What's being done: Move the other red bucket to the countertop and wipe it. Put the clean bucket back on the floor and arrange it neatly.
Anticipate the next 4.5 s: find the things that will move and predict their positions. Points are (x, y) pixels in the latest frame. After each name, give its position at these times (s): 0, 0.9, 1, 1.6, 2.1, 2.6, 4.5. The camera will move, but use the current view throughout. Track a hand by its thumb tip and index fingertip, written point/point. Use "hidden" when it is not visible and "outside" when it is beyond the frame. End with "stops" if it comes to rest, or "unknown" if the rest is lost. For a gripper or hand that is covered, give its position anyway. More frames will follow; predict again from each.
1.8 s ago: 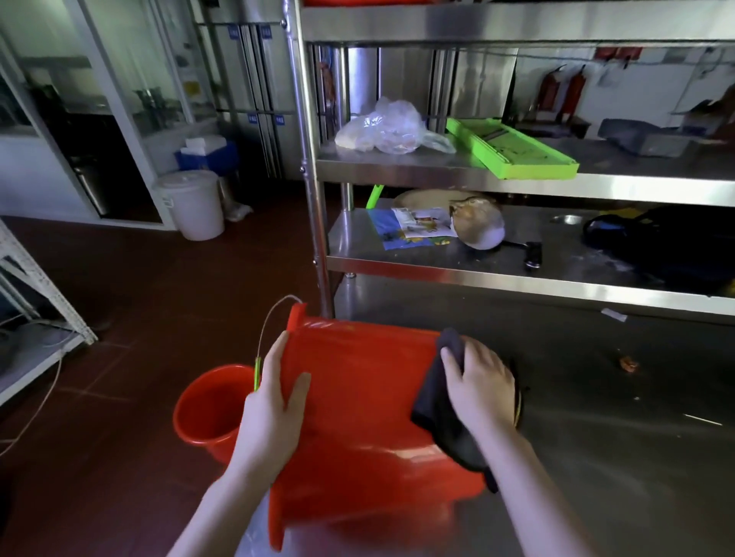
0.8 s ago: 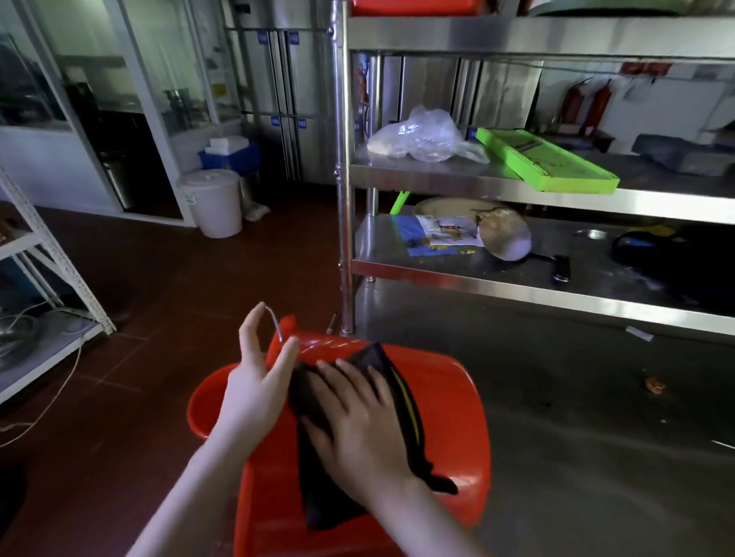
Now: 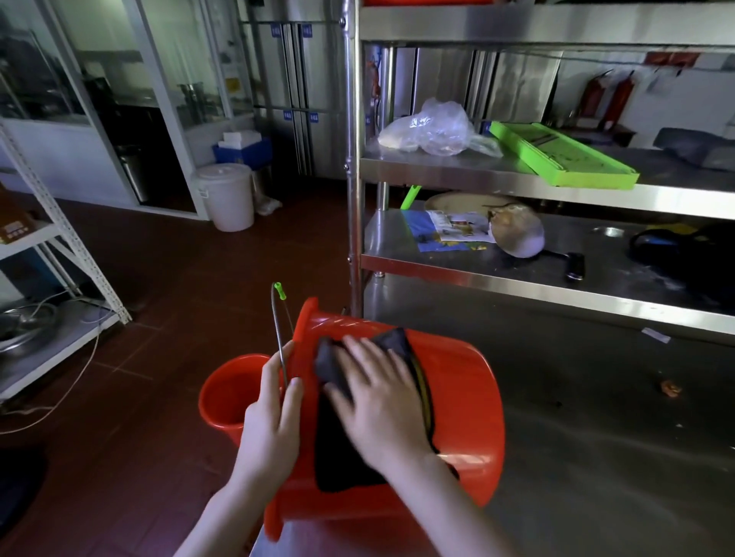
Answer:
red plastic bucket with wire handle: (385, 419) (388, 438) (389, 436) (378, 443) (379, 430) (387, 430) (68, 433)
black cleaning cloth: (367, 410) (396, 435) (445, 413) (424, 396) (387, 422) (417, 448) hidden
left hand: (295, 378)/(297, 345) (312, 340)/(277, 297) (312, 352)/(271, 303) (297, 375)/(272, 331) (312, 365)/(268, 310) (311, 372)/(287, 324) (33, 530)/(82, 487)
right hand: (333, 380)/(341, 350) (359, 406)/(367, 369) (426, 360)/(437, 357) (393, 350)/(397, 341) (343, 400)/(344, 361) (373, 452)/(368, 403) (187, 386)/(217, 340)

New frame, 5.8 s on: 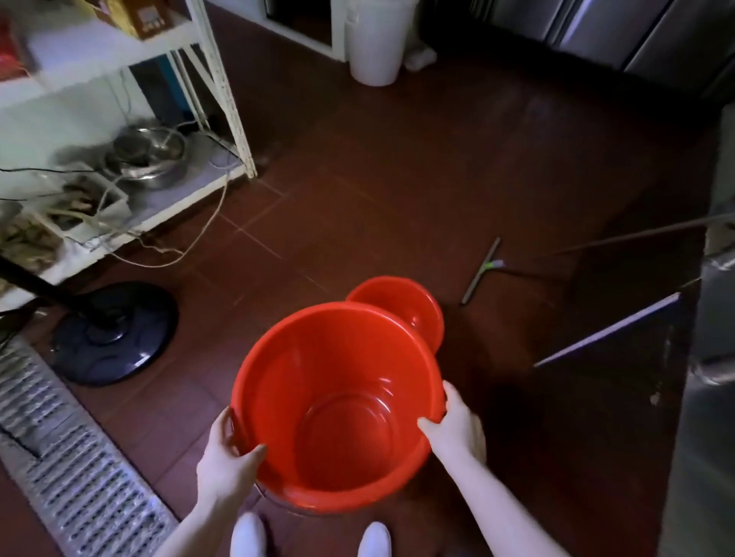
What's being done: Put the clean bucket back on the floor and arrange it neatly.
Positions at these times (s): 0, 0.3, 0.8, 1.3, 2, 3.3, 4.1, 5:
red plastic bucket with wire handle: (339, 404) (344, 435) (341, 457) (348, 452) (359, 464) (407, 495) stops
red plastic bucket: (401, 308) (401, 308) (401, 308) (401, 308) (401, 308) (401, 308) (409, 338) (474, 368)
left hand: (265, 447)/(229, 407) (283, 438)/(257, 415) (281, 471)/(270, 449) (303, 477)/(295, 463) (316, 458)/(312, 441) (363, 377)/(362, 362) (368, 366)/(367, 344) (415, 392)/(423, 376)
right hand: (417, 418)/(441, 379) (398, 443)/(422, 415) (387, 461)/(406, 436) (401, 461)/(417, 430) (398, 492)/(403, 486) (420, 395)/(424, 384) (423, 383)/(426, 378) (487, 417)/(499, 410)

